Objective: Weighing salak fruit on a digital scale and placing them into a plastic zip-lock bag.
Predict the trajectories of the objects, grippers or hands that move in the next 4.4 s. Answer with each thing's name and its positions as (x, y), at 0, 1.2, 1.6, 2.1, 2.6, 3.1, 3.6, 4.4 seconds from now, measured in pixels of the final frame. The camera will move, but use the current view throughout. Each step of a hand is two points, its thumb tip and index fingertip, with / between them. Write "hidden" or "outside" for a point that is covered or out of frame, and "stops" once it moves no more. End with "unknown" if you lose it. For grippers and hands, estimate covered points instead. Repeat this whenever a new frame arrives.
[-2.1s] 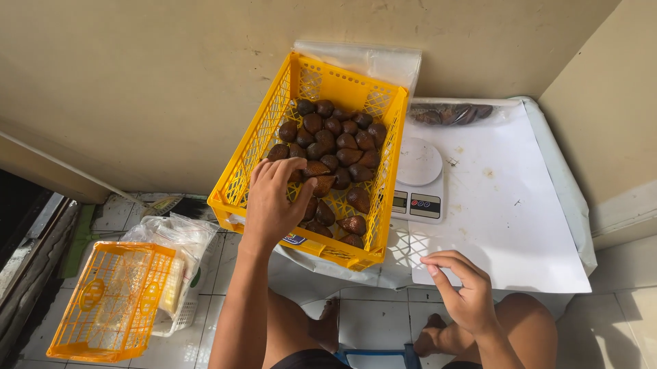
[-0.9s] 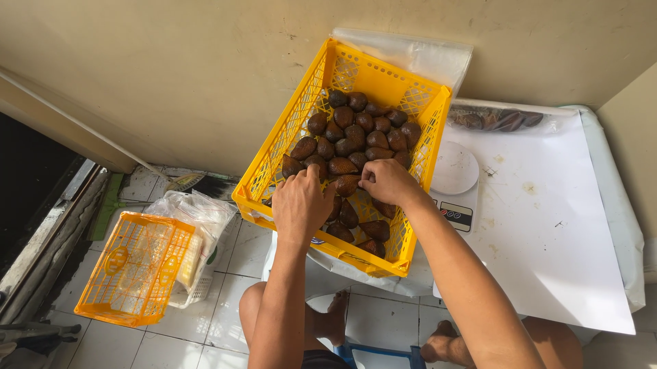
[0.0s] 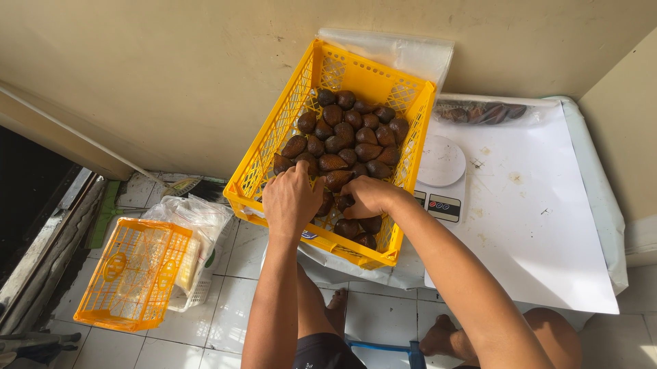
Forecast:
brown salak fruit: hidden (451, 155) (428, 161) (435, 160) (444, 160) stops
left hand: (323, 181)/(304, 172) (319, 174)/(306, 170) (318, 175)/(306, 170) (317, 175)/(306, 171) (320, 177)/(308, 176) (329, 166)/(318, 155) (333, 167)/(331, 174) (335, 162)/(327, 172)
right hand: (343, 216)/(341, 200) (450, 158)/(459, 145) (429, 172)/(432, 151) (406, 172)/(407, 151) (371, 210)/(368, 208) (373, 201)/(372, 189) (377, 186)/(382, 181) (347, 237)/(362, 227)

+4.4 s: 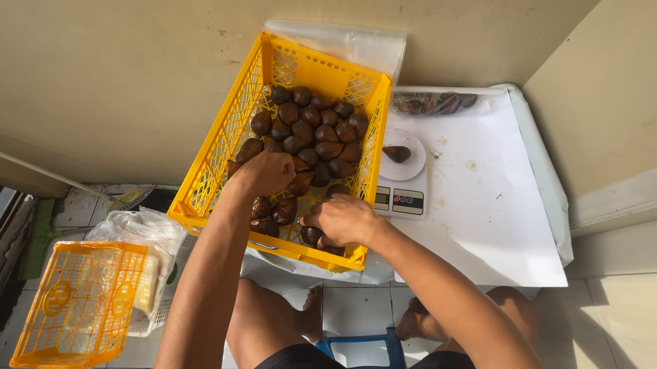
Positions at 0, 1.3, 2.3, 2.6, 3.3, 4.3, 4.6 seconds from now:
brown salak fruit: (311, 234) (395, 133) (428, 168) stops
white digital scale: (400, 174) (400, 174) (410, 178) (420, 187) (420, 206) stops
right hand: (314, 245)/(328, 232) (398, 133)/(402, 122) (423, 163)/(431, 156) (440, 173)/(446, 164) (444, 198)/(457, 189) (416, 170)/(416, 151) (337, 190)/(333, 171)

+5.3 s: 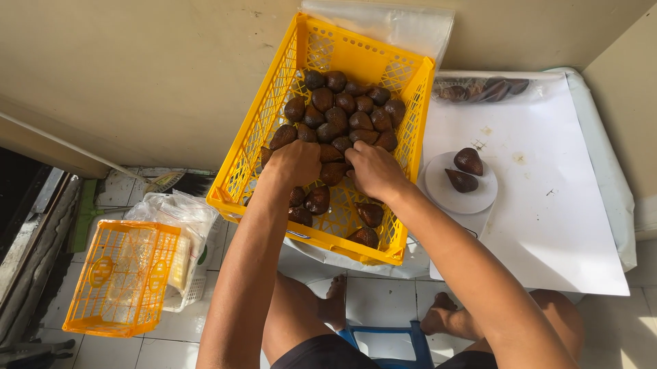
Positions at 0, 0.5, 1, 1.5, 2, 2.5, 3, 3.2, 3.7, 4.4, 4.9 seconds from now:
brown salak fruit: (317, 200) (317, 200) (344, 206) (434, 188) (545, 166) (500, 193) (492, 189) (491, 189) stops
brown salak fruit: (300, 216) (300, 216) (300, 216) (300, 216) (300, 216) (300, 216) (300, 216) (300, 216) (300, 216) (333, 232) (369, 190)
brown salak fruit: (296, 196) (298, 197) (302, 199) (301, 199) (303, 201) (309, 203) (312, 203) (335, 211) stops
left hand: (316, 161)/(314, 164) (308, 185)/(301, 180) (309, 185)/(302, 178) (315, 184)/(302, 174) (320, 187)/(302, 176) (327, 186)/(300, 185) (329, 183)/(300, 184) (325, 183)/(304, 176) (327, 167)/(321, 171) (323, 164)/(321, 172) (325, 162)/(318, 171)
right hand: (351, 174)/(351, 161) (348, 173)/(350, 166) (348, 215)/(346, 198) (374, 215)/(363, 197) (551, 173)/(557, 152) (490, 198)/(504, 184) (481, 196)/(498, 179) (483, 193)/(503, 173) (392, 195)/(389, 172) (328, 236)/(343, 221) (372, 199)/(365, 167)

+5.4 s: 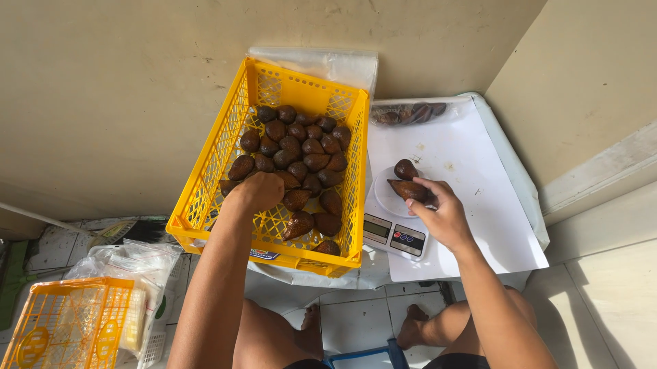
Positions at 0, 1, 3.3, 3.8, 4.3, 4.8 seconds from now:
brown salak fruit: (409, 191) (395, 203) stops
left hand: (283, 185)/(279, 194) (278, 191)/(279, 199) (423, 359)/(412, 282) (416, 309)/(427, 313) (338, 209)/(327, 204) (329, 203)/(323, 218)
right hand: (410, 204)/(416, 178) (392, 216)/(397, 194) (424, 318)/(411, 287) (448, 258)/(431, 253) (393, 151)/(393, 150) (373, 85)/(382, 80)

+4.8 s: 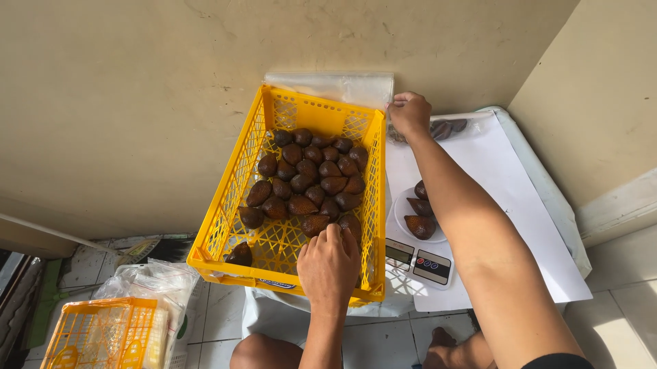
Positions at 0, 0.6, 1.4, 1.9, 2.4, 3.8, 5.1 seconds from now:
clear zip-lock bag: (333, 88) (328, 86) (401, 97) (526, 115) outside (539, 303) (489, 282)
left hand: (344, 231)/(339, 247) (342, 230)/(338, 247) (344, 230)/(339, 246) (349, 233)/(342, 248) (426, 279)/(425, 265) (489, 279)/(468, 288) (468, 315)/(462, 322)

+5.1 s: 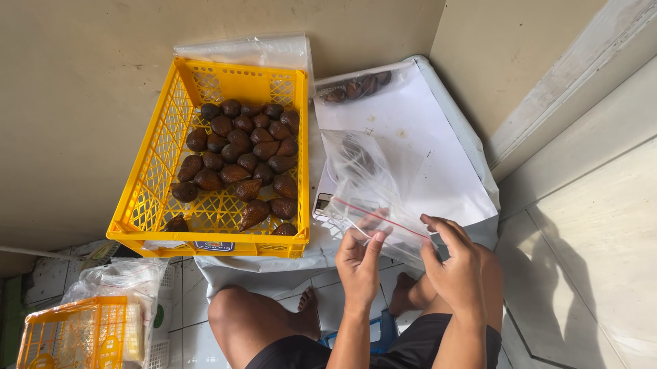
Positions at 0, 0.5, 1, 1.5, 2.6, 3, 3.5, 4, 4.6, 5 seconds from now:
white digital scale: (344, 189) (344, 189) (350, 183) (347, 178) stops
clear zip-lock bag: (372, 195) (430, 205) (455, 199) (463, 202) (433, 207) (405, 195) (410, 193) (419, 196) (417, 196) (414, 210)
left hand: (375, 234)/(372, 242) (383, 242)/(376, 233) (390, 248)/(383, 224) (391, 235)/(379, 210) (404, 225)/(401, 209) (337, 211)/(346, 185) (337, 216)/(334, 200) (374, 238)/(375, 237) (353, 235)/(359, 235) (346, 243)/(348, 249)
right hand: (432, 240)/(425, 219) (506, 234)/(508, 227) (529, 241)/(535, 234) (538, 246)/(540, 239) (506, 239)/(508, 228) (495, 231)/(496, 224) (498, 228)/(506, 228) (478, 231)/(478, 227) (482, 226)/(485, 218) (501, 215)/(518, 219)

